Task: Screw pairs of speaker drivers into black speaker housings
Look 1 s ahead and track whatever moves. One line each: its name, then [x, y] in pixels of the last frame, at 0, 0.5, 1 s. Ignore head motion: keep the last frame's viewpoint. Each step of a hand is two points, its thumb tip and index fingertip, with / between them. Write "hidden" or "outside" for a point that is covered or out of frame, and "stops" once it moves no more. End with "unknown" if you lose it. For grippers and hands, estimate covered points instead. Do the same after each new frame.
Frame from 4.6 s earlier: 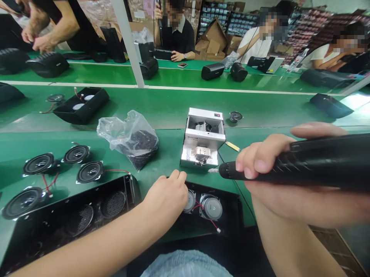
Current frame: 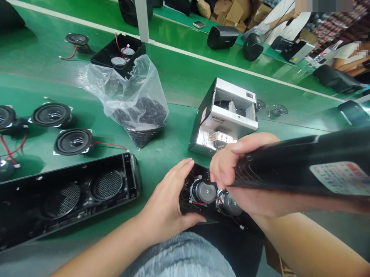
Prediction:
left hand: [202, 217]/[194, 162] [201, 217]/[193, 162] [195, 215]/[191, 163]

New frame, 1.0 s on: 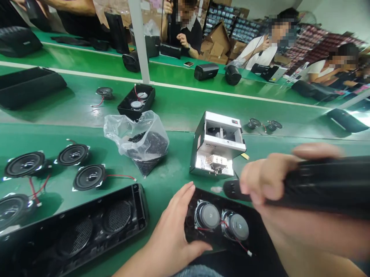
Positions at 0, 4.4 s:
black speaker housing with two drivers: [223, 227] [214, 220]
left hand: [203, 242]/[194, 187] [191, 238]/[189, 205]

